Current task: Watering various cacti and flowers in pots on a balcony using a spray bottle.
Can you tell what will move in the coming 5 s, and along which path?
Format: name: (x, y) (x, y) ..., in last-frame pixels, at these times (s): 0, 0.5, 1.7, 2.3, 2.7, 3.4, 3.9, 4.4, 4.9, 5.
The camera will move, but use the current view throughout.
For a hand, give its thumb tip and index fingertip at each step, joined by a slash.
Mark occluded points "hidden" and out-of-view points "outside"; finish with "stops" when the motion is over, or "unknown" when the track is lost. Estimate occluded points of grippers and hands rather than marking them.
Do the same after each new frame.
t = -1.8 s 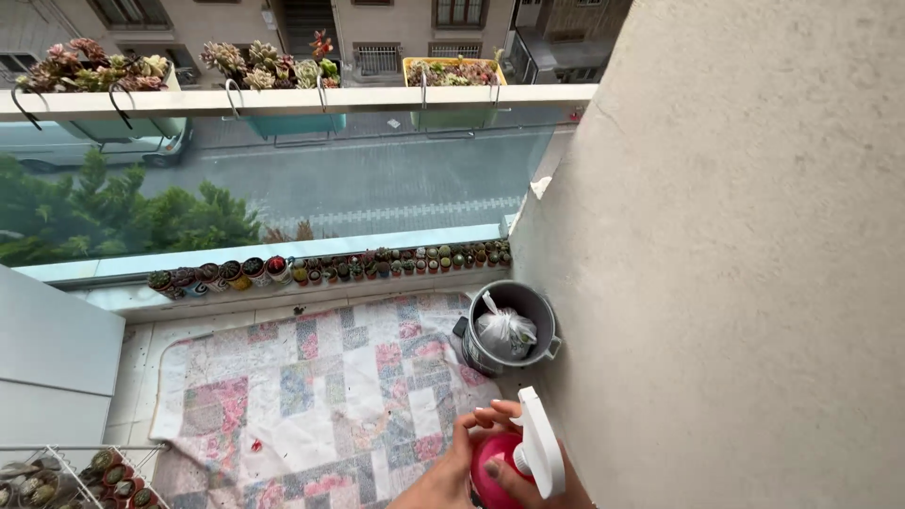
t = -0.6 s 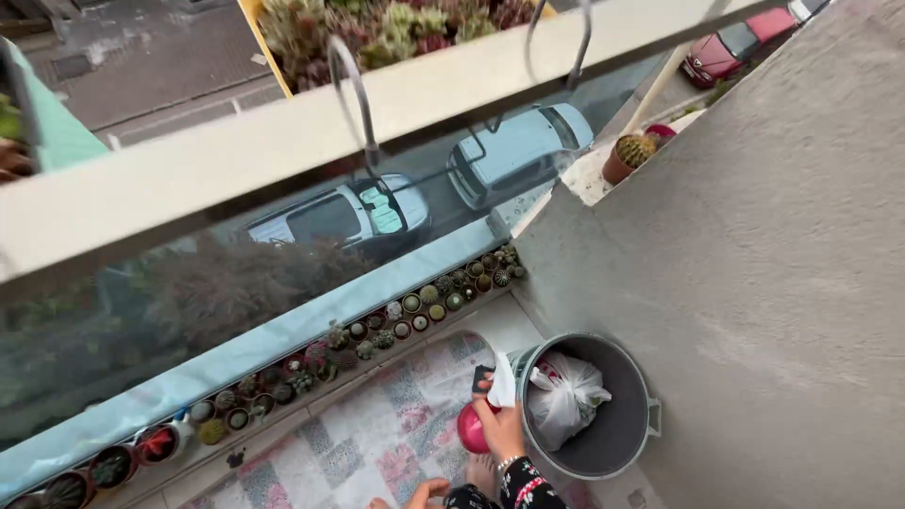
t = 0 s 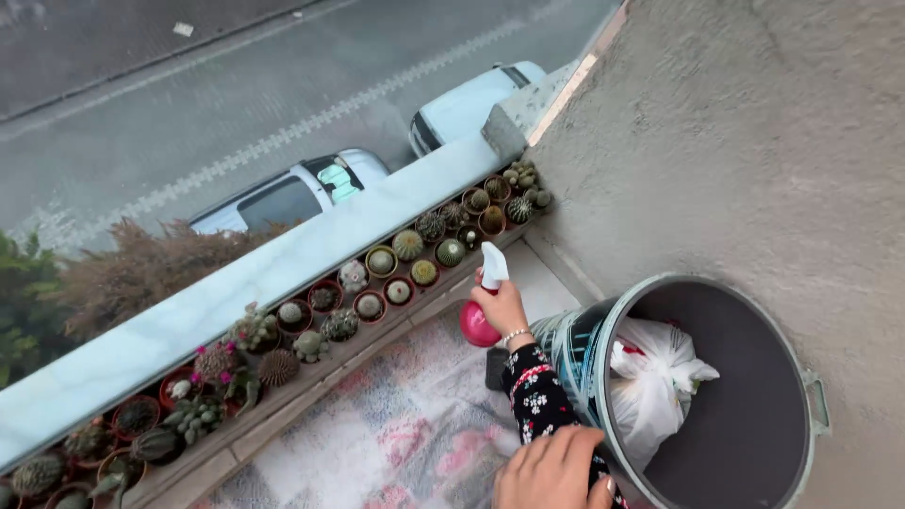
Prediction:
pink spray bottle with white trigger: (484, 303) (487, 301) (484, 299) (487, 298) (476, 310) (471, 317) (461, 311) (465, 308) stops
left hand: (603, 484)/(589, 434) (586, 491)/(562, 474) (460, 360)/(451, 343) (424, 361)/(397, 317) (430, 355)/(402, 313) (427, 312)/(422, 287) (495, 362)/(470, 335) (489, 374)/(469, 350) (470, 369)/(461, 337) (470, 369)/(462, 339)
right hand: (475, 288)/(480, 272) (475, 286)/(479, 273) (473, 288)/(480, 272) (476, 286)/(484, 278) (463, 303)/(472, 293) (458, 315)/(462, 299) (452, 321)/(455, 298) (454, 316)/(460, 303) stops

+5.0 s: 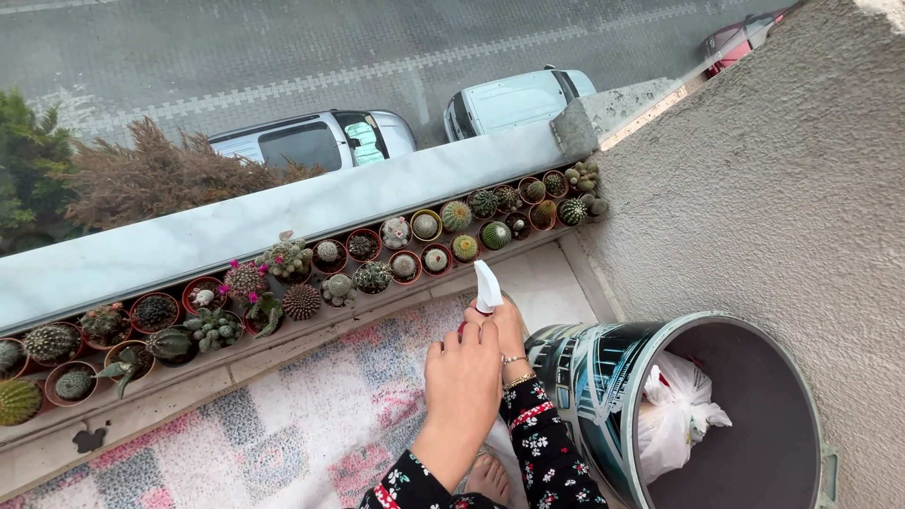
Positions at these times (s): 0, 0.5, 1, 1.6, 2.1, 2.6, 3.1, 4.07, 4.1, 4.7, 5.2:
pink spray bottle with white trigger: (486, 304) (483, 299) (452, 312) (441, 309) (443, 313) (440, 311) (437, 310) (416, 317) (414, 318) (411, 318) (458, 317)
left hand: (486, 366)/(484, 335) (489, 369)/(482, 334) (496, 370)/(489, 333) (497, 380)/(491, 333) (497, 382)/(494, 336) (503, 379)/(496, 330) (506, 382)/(498, 329) (506, 378)/(506, 328) (507, 381)/(506, 328) (510, 383)/(507, 330) (602, 402)/(602, 355)
right hand: (468, 308)/(476, 304) (468, 304)/(474, 293) (448, 330)/(448, 314) (434, 322)/(444, 296) (432, 321)/(437, 296) (430, 317)/(438, 303) (424, 315)/(429, 297) (406, 321)/(415, 304) (404, 325)/(410, 304) (403, 320)/(408, 299) (468, 301)/(467, 268)

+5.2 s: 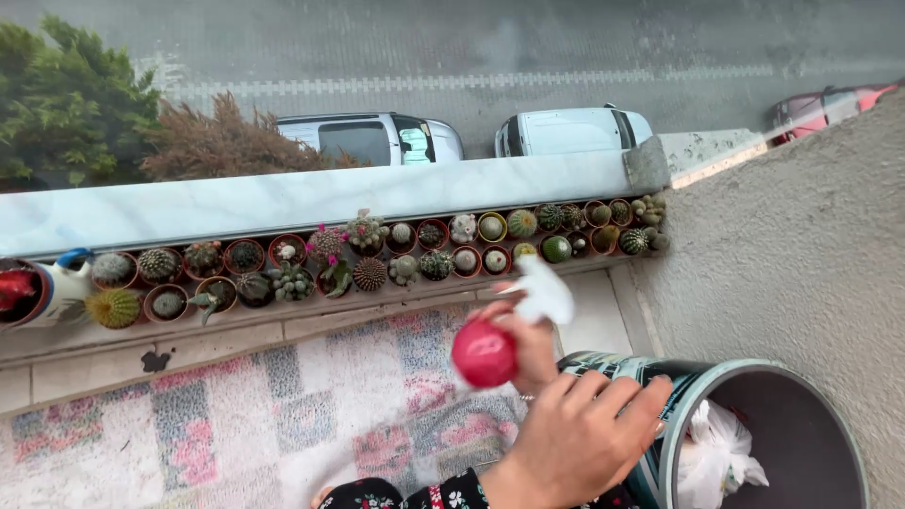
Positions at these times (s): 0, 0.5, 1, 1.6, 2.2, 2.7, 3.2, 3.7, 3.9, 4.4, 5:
pink spray bottle with white trigger: (505, 331) (492, 310) (459, 307) (455, 307) (453, 293) (452, 311) (456, 312) (464, 312) (472, 315) (472, 316) (421, 314)
left hand: (653, 437)/(660, 390) (627, 415)/(635, 370) (615, 403)/(625, 364) (580, 382)/(581, 351) (489, 369)/(476, 328) (450, 383)/(424, 337) (450, 385)/(423, 341) (412, 355)/(380, 313) (385, 335)/(356, 297) (397, 355)/(369, 317) (418, 370)/(388, 329)
right hand: (517, 317)/(520, 285) (474, 293)/(479, 270) (443, 291)/(442, 279) (438, 295)/(450, 289) (441, 296)/(452, 290) (434, 304)/(442, 295) (439, 302)/(450, 292) (448, 298)/(460, 296) (458, 299)/(471, 297) (454, 299)/(465, 298) (394, 303)/(412, 291)

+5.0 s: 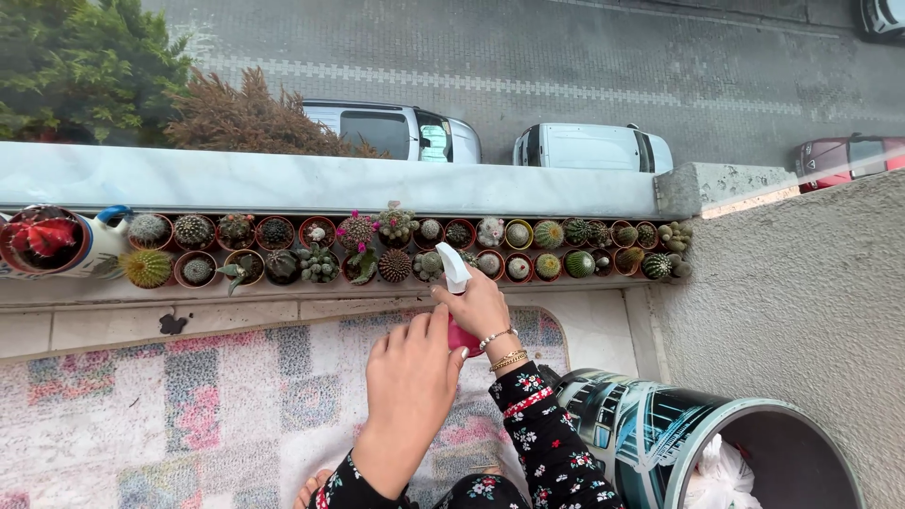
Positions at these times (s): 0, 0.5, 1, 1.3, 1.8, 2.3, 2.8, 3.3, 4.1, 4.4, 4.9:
pink spray bottle with white trigger: (460, 304) (439, 292) (434, 292) (434, 292) (440, 302) (450, 299) (416, 308) (420, 298) (394, 308) (393, 293) (394, 295)
left hand: (462, 355)/(439, 311) (465, 364)/(439, 313) (474, 372)/(449, 318) (477, 373)/(450, 320) (484, 380)/(459, 340) (485, 383)/(461, 338) (491, 380)/(462, 332) (492, 379)/(462, 330) (487, 367)/(458, 320) stops
right hand: (436, 289)/(452, 280) (421, 290)/(434, 279) (418, 291)/(431, 279) (420, 290)/(430, 269) (424, 306)/(431, 305) (428, 302)/(443, 305) (405, 303)/(418, 304) (401, 298)/(413, 296) (372, 294)/(386, 292) (372, 278)/(385, 277) (367, 277)/(381, 277)

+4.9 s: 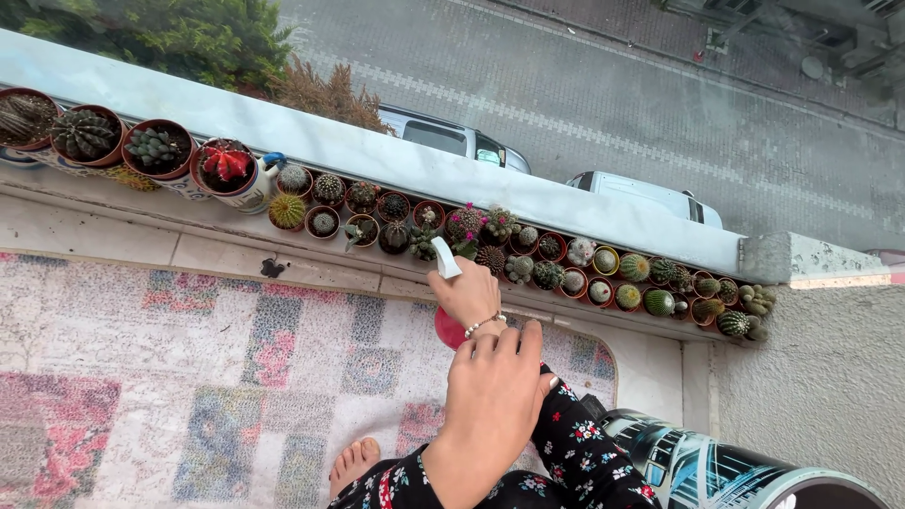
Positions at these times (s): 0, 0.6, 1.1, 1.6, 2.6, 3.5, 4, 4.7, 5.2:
pink spray bottle with white trigger: (451, 297) (428, 301) (435, 304) (415, 304) (401, 294) (405, 281) (446, 278) (374, 295) (386, 294)
left hand: (549, 384)/(527, 330) (550, 386)/(530, 326) (553, 387)/(532, 327) (555, 384)/(532, 323) (559, 379)/(536, 321) (560, 376)/(537, 318) (563, 378)/(541, 321) (571, 370)/(553, 311) (571, 370)/(551, 307)
right hand: (431, 274)/(442, 276) (407, 282)/(422, 281) (411, 286)/(424, 286) (392, 285)/(406, 283) (377, 275)/(392, 275) (383, 254)/(400, 261) (421, 252)/(434, 256) (342, 270)/(354, 262) (358, 272)/(369, 268)

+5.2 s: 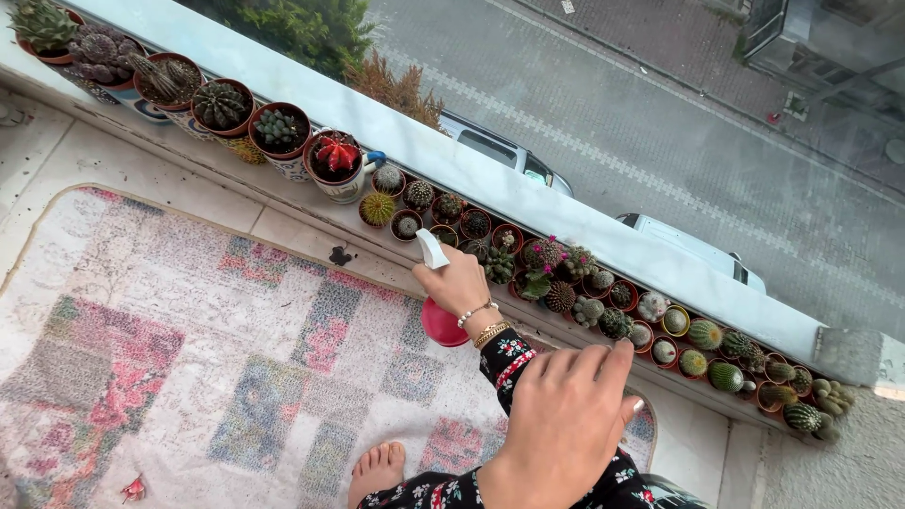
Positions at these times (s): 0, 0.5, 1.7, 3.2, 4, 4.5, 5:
pink spray bottle with white trigger: (441, 293) (438, 258) outside hidden outside hidden outside
right hand: (420, 266)/(429, 264) (416, 227)/(430, 230) unknown

